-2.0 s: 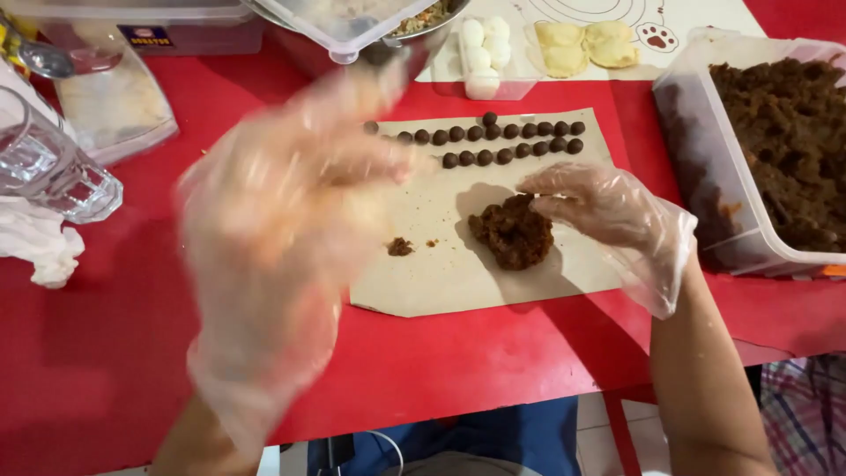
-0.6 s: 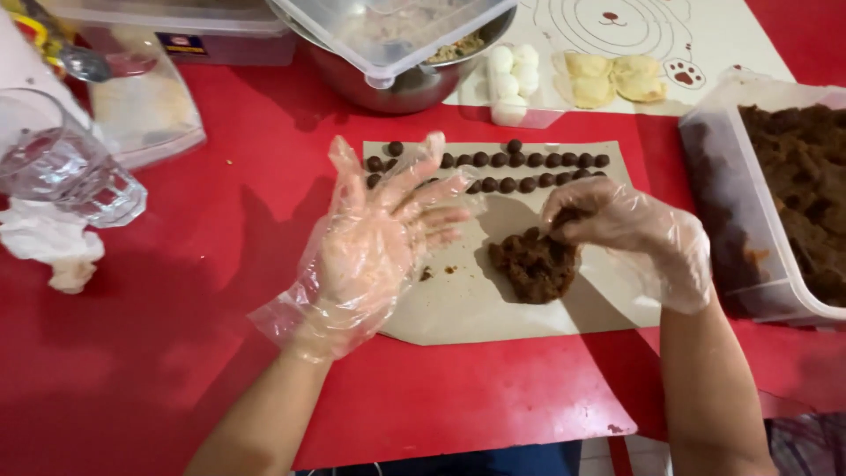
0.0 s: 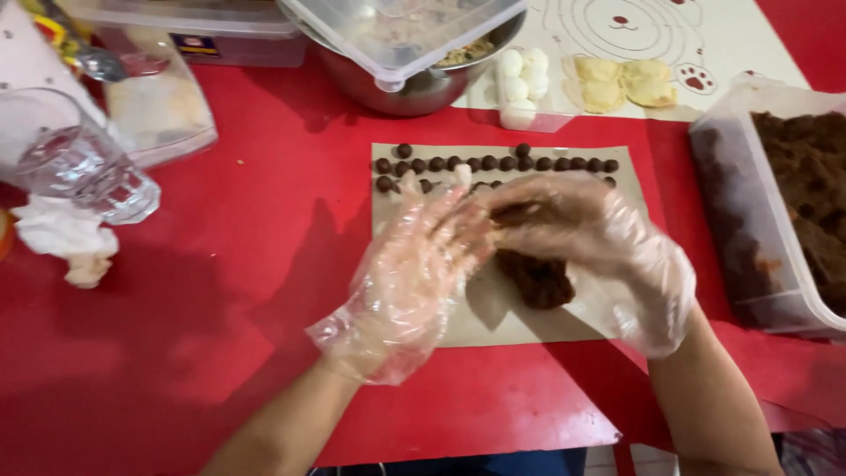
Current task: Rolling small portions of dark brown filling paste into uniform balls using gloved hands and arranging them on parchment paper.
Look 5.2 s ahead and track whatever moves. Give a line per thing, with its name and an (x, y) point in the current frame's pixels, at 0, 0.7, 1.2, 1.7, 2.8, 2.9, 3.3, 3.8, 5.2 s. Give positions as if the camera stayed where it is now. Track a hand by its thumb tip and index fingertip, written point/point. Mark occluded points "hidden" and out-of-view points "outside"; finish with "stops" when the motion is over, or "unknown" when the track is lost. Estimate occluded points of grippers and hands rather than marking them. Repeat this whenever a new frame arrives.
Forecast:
dark brown paste portion being shaped into a ball: (513, 214) (410, 231) (403, 229) (426, 211) (454, 233) (454, 227) (455, 223) (460, 236) hidden
left hand: (409, 193)/(464, 185) (375, 187)/(446, 182) (350, 180)/(431, 167) (384, 185)/(432, 160) (455, 229)/(447, 203) (453, 230)/(444, 206) (445, 217)/(455, 201) (452, 225)/(468, 221) (324, 162)/(409, 141)
right hand: (503, 243)/(477, 203) (401, 250)/(385, 222) (411, 246)/(397, 203) (426, 214)/(423, 169) (456, 225)/(446, 212) (465, 219)/(457, 203) (553, 219)/(531, 209) (579, 250)/(570, 231) (373, 304)/(358, 244)

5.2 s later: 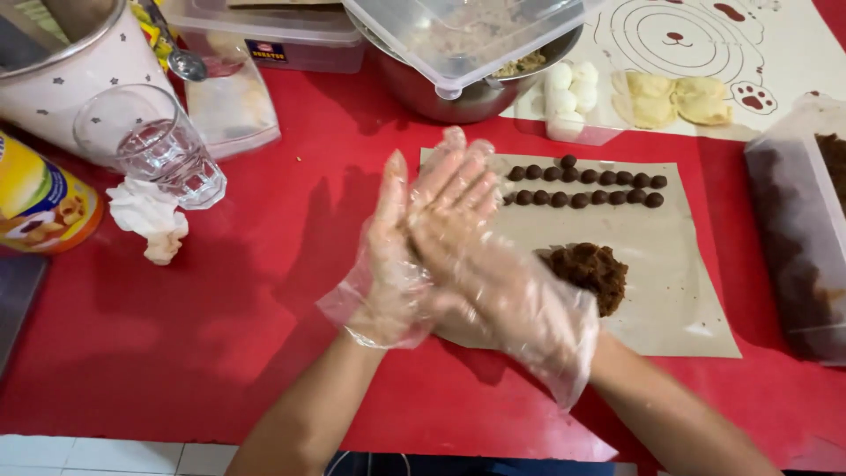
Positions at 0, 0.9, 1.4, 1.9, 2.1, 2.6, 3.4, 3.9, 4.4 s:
dark brown paste portion being shaped into a ball: hidden (407, 241) hidden hidden hidden (401, 233) (415, 234) (424, 234) (443, 231)
left hand: (390, 162)/(468, 147) (348, 159)/(422, 121) (362, 166)/(433, 132) (351, 164)/(421, 131) (361, 163)/(434, 128) (339, 166)/(402, 126) (352, 171)/(413, 128) (374, 170)/(446, 146) (407, 186)/(414, 146)
right hand: (422, 298)/(420, 239) (426, 314)/(425, 216) (405, 331)/(398, 234) (417, 338)/(406, 248) (414, 303)/(408, 224) (437, 283)/(429, 201) (416, 349)/(397, 259) (463, 243)/(445, 221) (455, 244)/(448, 218)

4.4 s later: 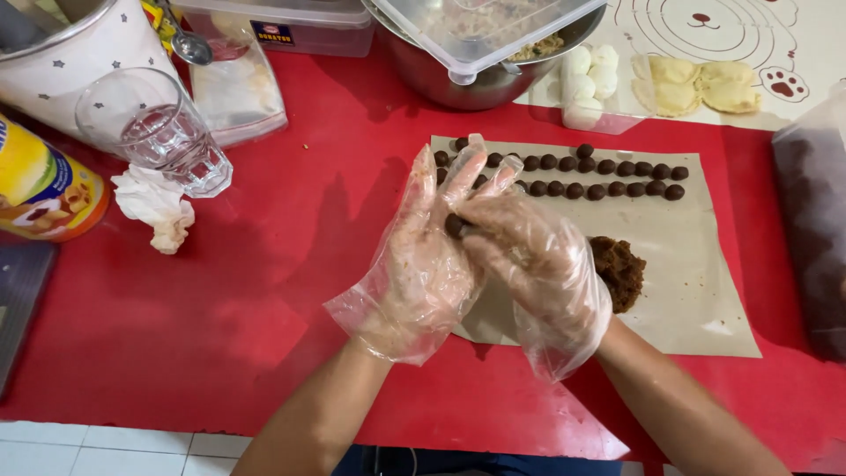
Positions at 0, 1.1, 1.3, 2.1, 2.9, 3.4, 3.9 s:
dark brown paste portion being shaped into a ball: (456, 225) (430, 219) (408, 209) (421, 216) hidden hidden hidden
left hand: (419, 177)/(426, 134) (412, 163)/(454, 134) (384, 147)/(433, 128) (402, 162)/(448, 154) (397, 164)/(465, 140) (387, 166)/(453, 126) (374, 160)/(445, 127)
right hand: (469, 239)/(462, 211) (505, 216)/(496, 202) (586, 362)/(474, 260) (477, 274)/(465, 278) (486, 302)/(443, 226) (412, 327)/(403, 238) (434, 331)/(417, 225)

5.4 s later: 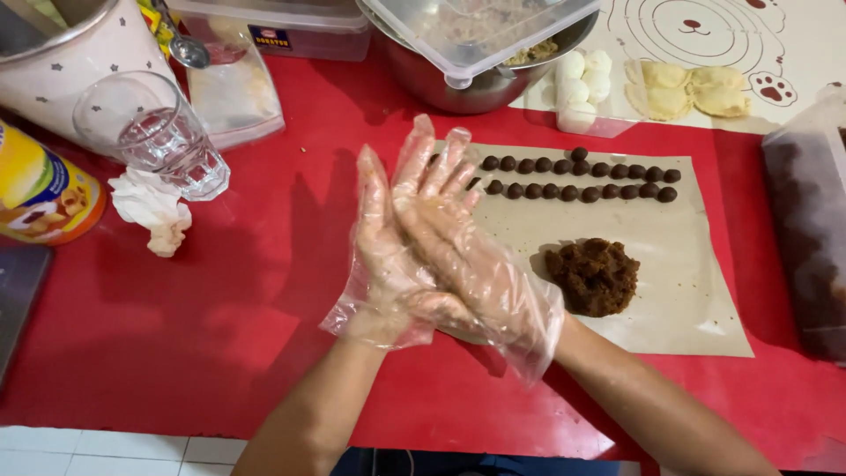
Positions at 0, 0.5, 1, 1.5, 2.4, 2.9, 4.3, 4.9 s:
dark brown paste portion being shaped into a ball: hidden hidden hidden (405, 238) hidden hidden (416, 249) (421, 247)
left hand: (356, 163)/(421, 115) (360, 188)/(382, 118) (348, 166)/(410, 118) (341, 170)/(398, 131) (358, 167)/(425, 130) (363, 169)/(429, 136) (350, 171)/(416, 134) (363, 166)/(433, 135)
right hand: (431, 318)/(410, 223) (425, 333)/(408, 239) (431, 317)/(419, 224) (491, 286)/(441, 190) (423, 300)/(419, 223) (430, 317)/(415, 221) (433, 282)/(424, 237) (451, 253)/(434, 233)

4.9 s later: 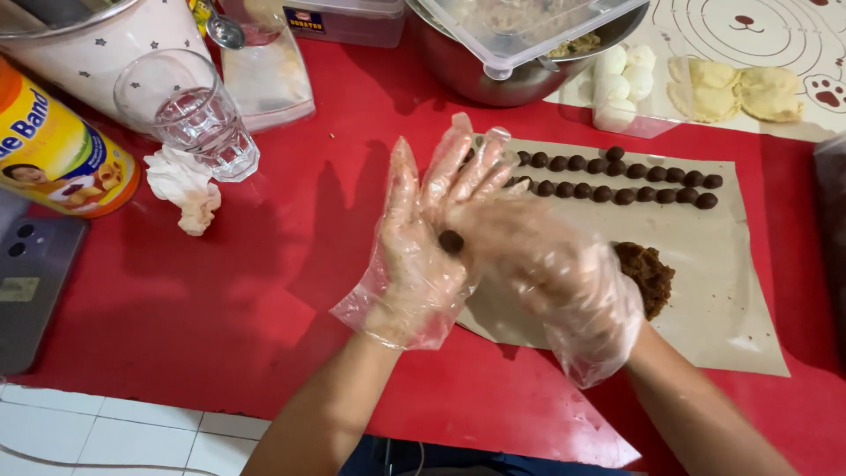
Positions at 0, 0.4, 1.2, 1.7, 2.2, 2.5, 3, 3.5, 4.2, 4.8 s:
dark brown paste portion being shaped into a ball: (451, 242) (436, 234) (408, 221) (400, 219) (408, 224) (421, 232) (436, 236) (426, 253) (429, 250) hidden
left hand: (397, 156)/(469, 126) (401, 161)/(474, 136) (343, 151)/(404, 125) (331, 149)/(396, 122) (339, 151)/(407, 118) (360, 149)/(428, 121) (384, 150)/(468, 123) (382, 159)/(460, 123) (388, 162)/(461, 126) (388, 150)/(442, 126)
right hand: (481, 249)/(466, 228) (446, 275)/(445, 239) (508, 183)/(530, 149) (493, 129)/(496, 144) (469, 212)/(461, 196) (469, 198)/(456, 174) (452, 232)/(426, 204) (441, 266)/(429, 229) (446, 252)/(437, 238) (528, 249)/(521, 272)

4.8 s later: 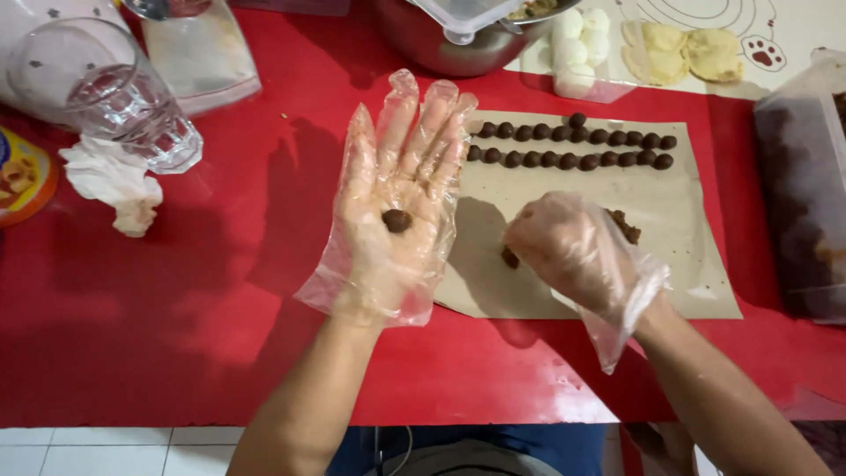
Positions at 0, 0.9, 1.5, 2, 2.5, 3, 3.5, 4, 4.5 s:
dark brown paste portion being shaped into a ball: hidden hidden hidden hidden (418, 211) (409, 234) hidden hidden hidden
left hand: (357, 128)/(412, 100) (380, 138)/(442, 109) (338, 135)/(412, 87) (346, 138)/(424, 98) (354, 134)/(423, 97) (345, 137)/(417, 91) (360, 144)/(440, 104) (330, 144)/(404, 108) (337, 141)/(403, 93)
right hand: (508, 225)/(503, 249) (439, 254)/(419, 204) (435, 314)/(404, 222) (418, 293)/(411, 200) (479, 258)/(457, 178) (425, 322)/(418, 222) (432, 302)/(406, 207) (433, 326)/(408, 303) (488, 278)/(465, 252)

